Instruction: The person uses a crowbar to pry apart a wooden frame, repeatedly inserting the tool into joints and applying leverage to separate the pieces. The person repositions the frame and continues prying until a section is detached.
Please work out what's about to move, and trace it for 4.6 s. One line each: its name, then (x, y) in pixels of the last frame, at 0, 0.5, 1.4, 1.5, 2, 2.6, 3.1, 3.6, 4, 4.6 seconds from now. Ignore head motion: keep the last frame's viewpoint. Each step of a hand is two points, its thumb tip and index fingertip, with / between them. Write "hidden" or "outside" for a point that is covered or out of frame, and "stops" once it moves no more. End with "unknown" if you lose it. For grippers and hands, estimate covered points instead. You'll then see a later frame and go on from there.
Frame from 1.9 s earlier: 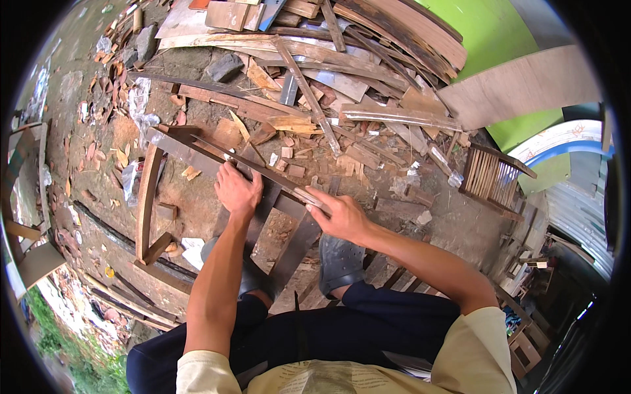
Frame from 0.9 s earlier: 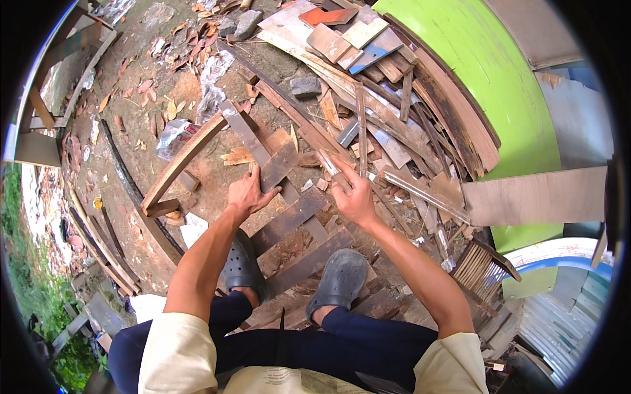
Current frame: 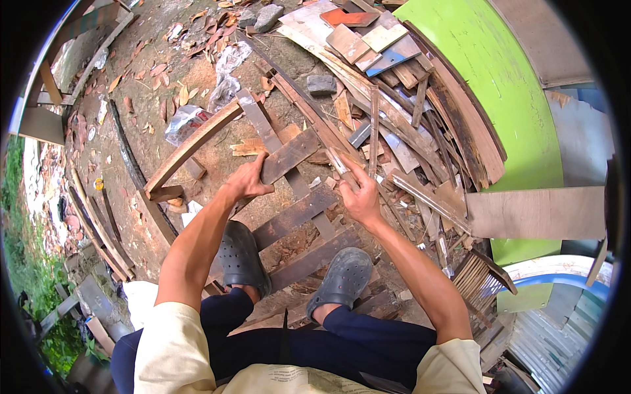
hand saw with wooden handle: (323, 143) (326, 148) (328, 170) (328, 166) (341, 160) (340, 164) (335, 162) (325, 156) (328, 166) (309, 137)
long dark brown wooden plank: (276, 165) (283, 169) (256, 189) stops
left hand: (272, 189)/(265, 157) (278, 191)/(272, 161) (307, 153)/(298, 152) (307, 156)/(299, 154) (303, 154)/(295, 153) (301, 153)/(292, 155) (301, 155)/(291, 157) stops
right hand: (343, 181)/(344, 155) (347, 186)/(346, 161) (352, 222)/(352, 190) (350, 225)/(353, 189) (351, 203)/(359, 178) (355, 214)/(360, 190) (348, 215)/(357, 186) (335, 206)/(341, 170) (344, 217)/(347, 179) (329, 191)/(331, 162)

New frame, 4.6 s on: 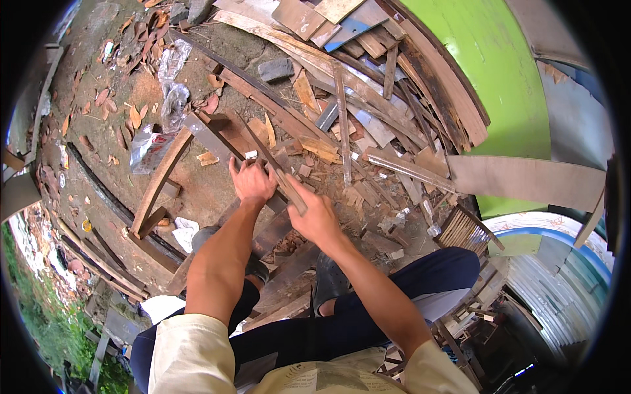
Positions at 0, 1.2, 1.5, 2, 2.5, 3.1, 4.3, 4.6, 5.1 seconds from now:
hand saw with wooden handle: (268, 160) (268, 153) (306, 207) (303, 200) (274, 165) (314, 212) (266, 148) (304, 202) (308, 199)
long dark brown wooden plank: (230, 212) (234, 210) (228, 214) (266, 181) stops
left hand: (269, 165)/(260, 163) (272, 162)/(262, 163) (269, 164)/(259, 168) (246, 168)/(219, 168) (253, 169)/(219, 165) (250, 175)/(216, 170) (254, 170)/(220, 163) unknown
right hand: (300, 213)/(296, 181) (301, 208)/(299, 177) (332, 248)/(327, 216) (337, 252)/(334, 216) (307, 209)/(304, 177) (344, 250)/(338, 219) (297, 197)/(294, 169) (332, 245)/(326, 209) (341, 241)/(335, 210)

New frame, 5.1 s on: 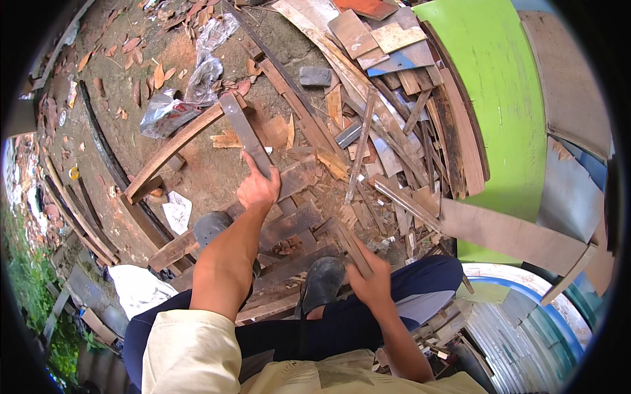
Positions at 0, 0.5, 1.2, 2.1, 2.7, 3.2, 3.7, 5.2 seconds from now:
hand saw with wooden handle: (329, 210) (315, 188) (307, 188) (308, 178) (335, 228) (333, 230) (336, 235) (319, 200)
right hand: (350, 257)/(351, 227) (337, 238)/(339, 209) (331, 244)/(334, 216) (325, 221)/(330, 194) (356, 279)/(359, 248) (350, 274)/(353, 245) (349, 273)/(352, 244) (334, 254)/(341, 220)

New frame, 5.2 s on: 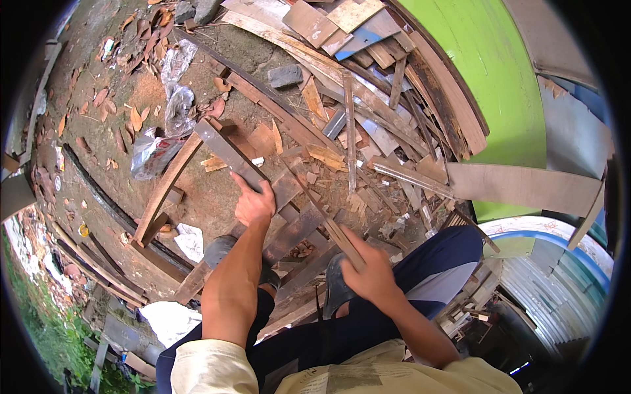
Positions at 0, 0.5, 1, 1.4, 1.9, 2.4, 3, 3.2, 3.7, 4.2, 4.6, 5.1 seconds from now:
hand saw with wooden handle: (314, 203) (309, 195) (310, 189) (344, 239) (347, 242) (339, 237) (290, 169) (344, 244) (348, 244) (339, 234) (351, 249) (340, 237)
right hand: (342, 254)/(341, 219) (341, 236)/(337, 206) (340, 231)/(335, 202) (376, 292)/(373, 258) (376, 292)/(374, 261) (364, 278)/(362, 246) (342, 243)/(340, 213) (371, 286)/(368, 253) (373, 281)/(368, 249) (362, 269)/(358, 239) (373, 289)/(372, 258) (360, 273)/(357, 241)

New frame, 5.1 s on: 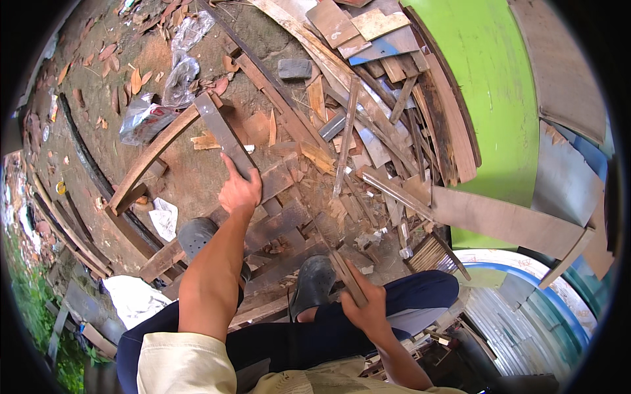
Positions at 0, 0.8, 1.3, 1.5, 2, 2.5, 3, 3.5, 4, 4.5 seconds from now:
hand saw with wooden handle: (322, 237) (324, 242) (328, 249) (296, 181) (294, 170) (285, 151) (289, 158) (287, 162) (288, 169) (294, 186)
right hand: (336, 278)/(339, 245) (344, 294)/(347, 259) (350, 302)/(353, 266) (317, 226)/(320, 197) (316, 226)/(318, 197) (306, 211)/(310, 182) (309, 209)/(312, 183) (308, 218)/(312, 187) (312, 222)/(313, 195) (319, 243)/(323, 212)

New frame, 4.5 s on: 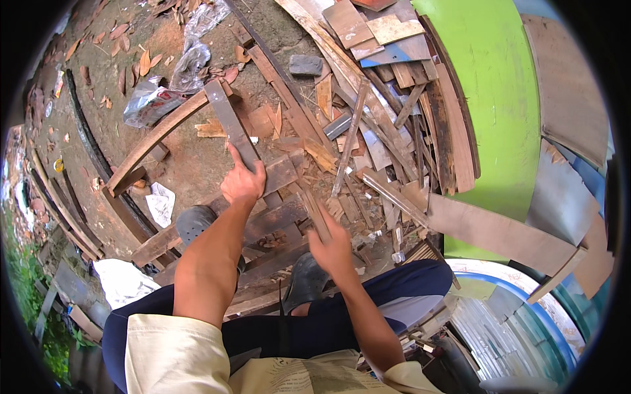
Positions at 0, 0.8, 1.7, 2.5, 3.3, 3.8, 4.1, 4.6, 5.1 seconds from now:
hand saw with wooden handle: (300, 181) (301, 166) (301, 176) (316, 212) (346, 225) (364, 182) (347, 169) (349, 161) (329, 177)
long dark brown wooden plank: (276, 175) (276, 175) (276, 175) (276, 175) (276, 175) (282, 164) (257, 174) (255, 175) (259, 186)
left hand: (259, 163)/(226, 143) (259, 160)/(227, 139) (260, 160)/(229, 139) (244, 151)/(217, 135) (248, 141)/(214, 129) (292, 150)/(273, 129) (248, 131)/(228, 139) (260, 180)/(229, 166) (261, 186)/(237, 167)
right hand: (320, 241)/(326, 210) (315, 225)/(321, 196) (316, 224)/(323, 195) (335, 269)/(341, 238) (377, 281)/(379, 246) (386, 245)/(397, 212) (370, 219)/(378, 186) (373, 214)/(381, 180) (361, 228)/(366, 195)

